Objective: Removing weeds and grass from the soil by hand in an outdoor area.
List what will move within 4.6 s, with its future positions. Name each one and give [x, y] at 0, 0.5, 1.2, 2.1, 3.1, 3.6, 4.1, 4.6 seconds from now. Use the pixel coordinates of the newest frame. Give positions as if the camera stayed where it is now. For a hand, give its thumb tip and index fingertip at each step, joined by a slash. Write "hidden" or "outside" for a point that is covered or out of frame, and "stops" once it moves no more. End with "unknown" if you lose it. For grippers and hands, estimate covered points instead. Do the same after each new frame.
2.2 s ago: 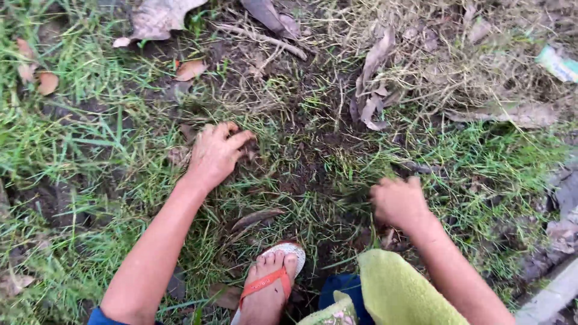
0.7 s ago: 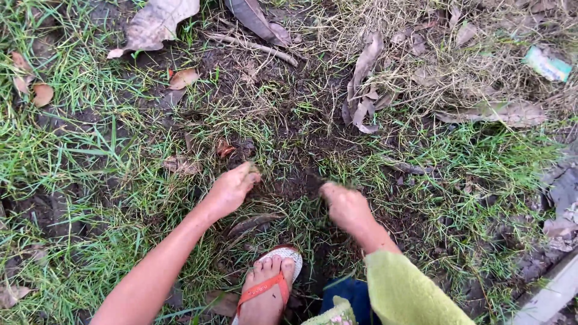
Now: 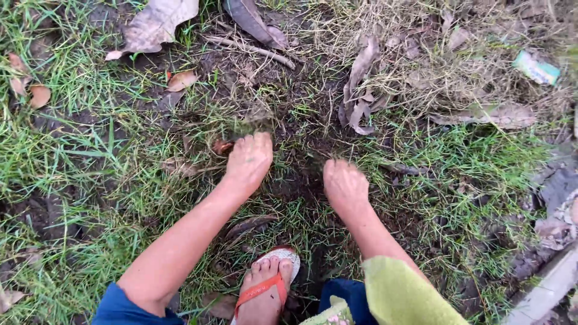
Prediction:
clump of pulled grass and weeds: [244, 125] [258, 153] [224, 169] [243, 151] [249, 162] stops
reddish-brown dead leaf: [221, 147] [221, 147] [212, 152] [197, 166] stops
left hand: [256, 152]/[261, 140] [274, 205]/[268, 211] [242, 181]/[245, 190] [281, 186]/[276, 190] [325, 131]/[329, 138] [243, 99]/[243, 68] [236, 124]/[236, 132] [212, 95]/[211, 94]
right hand: [335, 171]/[337, 170] [325, 210]/[325, 210] [350, 187]/[357, 161] [357, 185]/[363, 181] [356, 191]/[360, 189] stops

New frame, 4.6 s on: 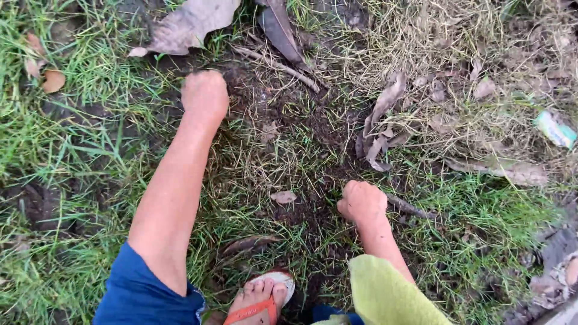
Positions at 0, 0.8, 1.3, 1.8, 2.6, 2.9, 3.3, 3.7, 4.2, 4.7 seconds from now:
clump of pulled grass and weeds: [251, 162] [251, 162] [251, 162] [251, 162] [227, 173] [232, 176] stops
small orange-tan leaf: [229, 90] [229, 90] [217, 52] [189, 57] stops
narrow grey dead leaf: hidden hidden hidden [239, 116] [227, 117] stops
left hand: [216, 87]/[215, 86] [224, 72]/[217, 53] [217, 82]/[232, 75] [226, 113]/[232, 112] [225, 138]/[217, 143] [182, 117]/[163, 118] [199, 117]/[206, 98] [191, 94]/[184, 90] [186, 67]/[174, 51] [215, 103]/[213, 105]
right hand: [345, 203]/[351, 199] [349, 205]/[352, 203] [349, 204]/[356, 200] [353, 201]/[360, 195] [355, 199]/[364, 195] [353, 203]/[363, 197] [358, 204]/[366, 198] [357, 204]/[365, 200] stops

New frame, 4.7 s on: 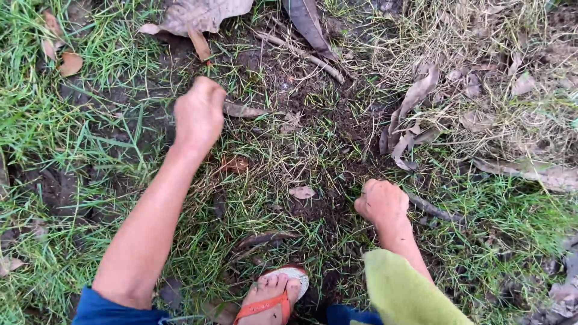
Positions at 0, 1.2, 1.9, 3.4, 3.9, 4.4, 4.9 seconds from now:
clump of pulled grass and weeds: [244, 167] [107, 188] [167, 152] stops
left hand: [221, 90]/[219, 93] [142, 207]/[145, 196] [302, 218]/[305, 218] [236, 186]/[236, 167] [258, 171]/[253, 132] [259, 171]/[256, 133] [268, 158]/[267, 156]
right hand: [362, 200]/[373, 195] [342, 207]/[335, 208] [327, 223]/[321, 202] [292, 277]/[296, 277] [315, 180]/[324, 158] [323, 236]/[321, 234] [330, 173]/[323, 145]

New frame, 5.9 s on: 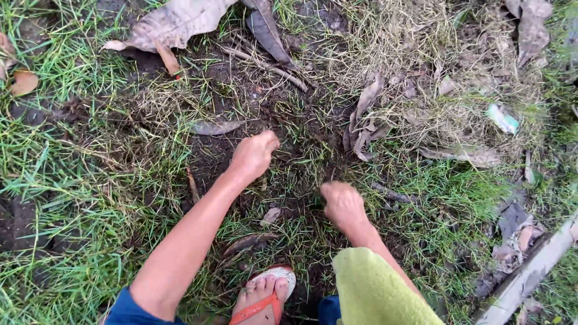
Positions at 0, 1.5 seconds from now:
left hand: [276, 144]/[278, 149] [291, 134]/[295, 109]
right hand: [335, 193]/[332, 193] [352, 219]/[352, 216]

